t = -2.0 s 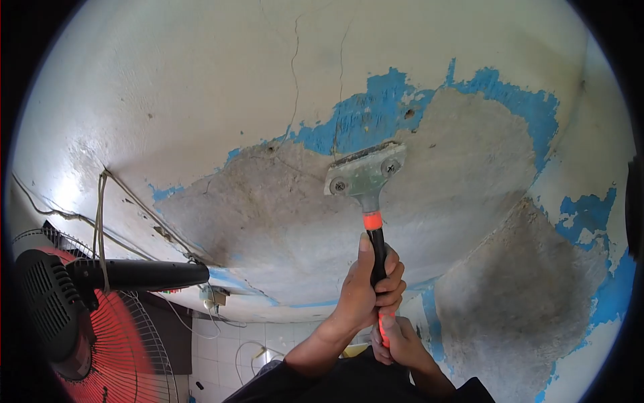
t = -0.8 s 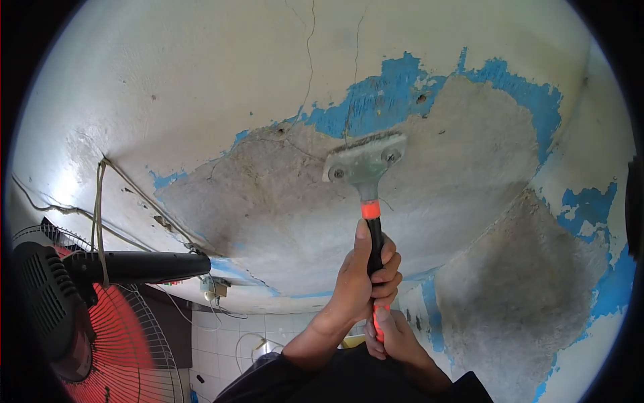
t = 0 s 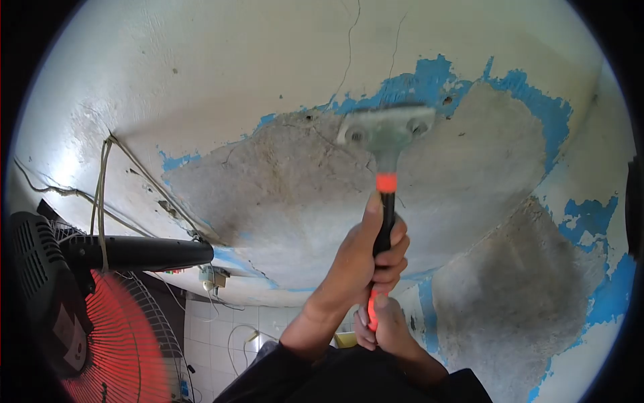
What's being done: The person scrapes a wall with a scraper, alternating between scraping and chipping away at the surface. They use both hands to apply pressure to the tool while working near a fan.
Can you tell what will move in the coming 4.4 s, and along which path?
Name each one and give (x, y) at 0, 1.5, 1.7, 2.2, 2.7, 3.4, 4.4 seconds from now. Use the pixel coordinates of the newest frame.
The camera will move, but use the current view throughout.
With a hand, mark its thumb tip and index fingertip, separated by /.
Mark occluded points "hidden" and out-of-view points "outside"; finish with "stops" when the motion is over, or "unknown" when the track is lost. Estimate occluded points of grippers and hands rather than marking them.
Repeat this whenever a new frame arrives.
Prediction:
scraper with black and orange handle: (386, 183) (359, 204) (362, 201) (359, 208) (372, 186) (381, 181) (352, 203)
left hand: (365, 202)/(390, 246) (341, 216)/(366, 259) (342, 212)/(368, 257) (344, 217)/(368, 260) (353, 204)/(378, 249) (363, 201)/(388, 245) (332, 215)/(361, 256)
right hand: (379, 294)/(363, 325) (352, 315)/(344, 338) (352, 312)/(345, 336) (355, 312)/(346, 337) (363, 302)/(352, 329) (368, 301)/(359, 325) (351, 309)/(347, 333)

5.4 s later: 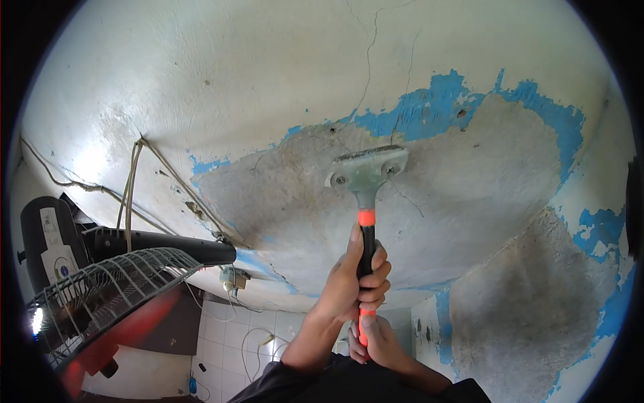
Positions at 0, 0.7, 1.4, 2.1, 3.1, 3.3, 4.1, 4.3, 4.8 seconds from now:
scraper with black and orange handle: (366, 217) (375, 215) (401, 210) (404, 210) (401, 206) (401, 206) (395, 208) stops
left hand: (351, 223)/(375, 263) (361, 240)/(380, 269) (379, 317)/(362, 288) (388, 316)/(377, 294) (385, 314)/(371, 290) stops
right hand: (366, 311)/(356, 335) (404, 277)/(369, 278) (403, 208)/(384, 225) (409, 208)/(392, 223) (405, 208)/(393, 224) (404, 209)/(394, 225) (404, 206)/(395, 231) (405, 205)/(394, 226) (401, 208)/(390, 221)

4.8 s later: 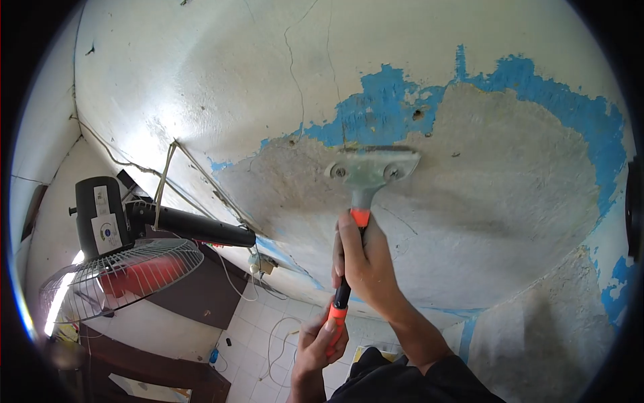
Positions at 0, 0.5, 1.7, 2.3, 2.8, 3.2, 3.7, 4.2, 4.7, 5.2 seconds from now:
scraper with black and orange handle: (360, 217) (360, 219) (342, 211) (341, 208) (343, 212) (342, 217) (338, 208) (339, 206) (346, 211) (330, 222)
left hand: (332, 320)/(340, 297) (331, 323)/(340, 300) (320, 319)/(329, 295) (321, 317)/(331, 293) (323, 321)/(333, 296) (321, 321)/(332, 297) (315, 315)/(329, 293) (313, 312)/(326, 289) (318, 319)/(333, 287) (315, 323)/(337, 296)
right hand: (342, 218)/(339, 230) (341, 218)/(337, 235) (319, 215)/(321, 231) (318, 216)/(318, 228) (321, 214)/(320, 233) (321, 218)/(321, 235) (316, 212)/(316, 228) (316, 209)/(318, 226) (329, 207)/(320, 224) (328, 229)/(302, 235)

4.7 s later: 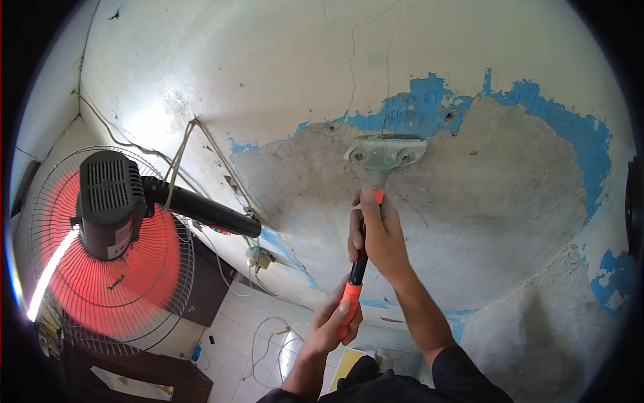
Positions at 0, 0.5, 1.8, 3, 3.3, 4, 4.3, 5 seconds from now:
scraper with black and orange handle: (377, 196) (358, 208) (353, 196) (348, 190) (346, 192) (355, 194) (349, 191) (348, 184)
left hand: (344, 302)/(352, 273) (337, 309)/(354, 283) (336, 293)/(352, 271) (329, 290)/(349, 277) stops
right hand: (370, 189)/(354, 207) (364, 210)/(333, 218) (358, 190)/(327, 212) (350, 189)/(324, 217) (350, 189)/(324, 217) unknown

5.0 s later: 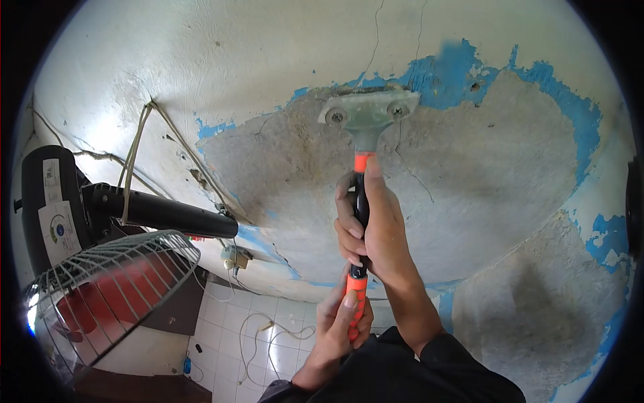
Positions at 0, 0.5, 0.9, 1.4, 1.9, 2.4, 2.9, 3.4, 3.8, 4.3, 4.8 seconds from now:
scraper with black and orange handle: (363, 162) (358, 175) (350, 175) (347, 174) (344, 169) (340, 169) (336, 168) (334, 173) (338, 167) (340, 168) (347, 157)
left hand: (349, 292)/(359, 268) (347, 296)/(356, 270) (341, 297)/(351, 271) (339, 295)/(350, 272) (337, 295)/(346, 268) (335, 295)/(342, 267) (329, 295)/(341, 269) (327, 296)/(342, 273) (329, 291)/(344, 269) (329, 292)/(344, 269) (333, 290)/(344, 263)
right hand: (382, 163)/(340, 201) (377, 170)/(339, 208) (366, 172)/(332, 211) (362, 171)/(326, 209) (360, 166)/(323, 206) (355, 166)/(321, 207) (349, 166)/(319, 207) (344, 170)/(316, 212) (348, 163)/(319, 204) (350, 164)/(322, 205) (360, 155)/(328, 199)

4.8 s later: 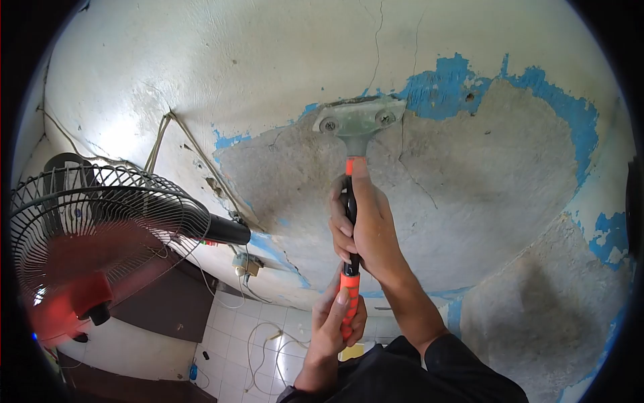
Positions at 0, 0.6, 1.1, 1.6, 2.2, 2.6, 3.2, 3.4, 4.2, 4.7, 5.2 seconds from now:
scraper with black and orange handle: (354, 166) (355, 175) (355, 178) (355, 170) (355, 180) (356, 170) (360, 175) (355, 173) (342, 181) (354, 182) (356, 178)
left hand: (341, 289)/(352, 266) (343, 292)/(358, 272) (343, 293)/(357, 273) (342, 288)/(356, 269) (344, 295)/(355, 275) (348, 289)/(360, 272) (346, 288)/(362, 273) (339, 290)/(356, 276) (348, 297)/(367, 282) (367, 294)/(385, 278) (376, 294)/(395, 287)
right hand: (365, 164)/(337, 204) (365, 173)/(340, 213) (365, 176)/(339, 215) (367, 168)/(337, 205) (366, 178)/(339, 216) (367, 169)/(340, 208) (371, 171)/(344, 208) (363, 171)/(338, 209) (346, 180)/(332, 218) (357, 177)/(344, 217) (363, 173)/(348, 217)

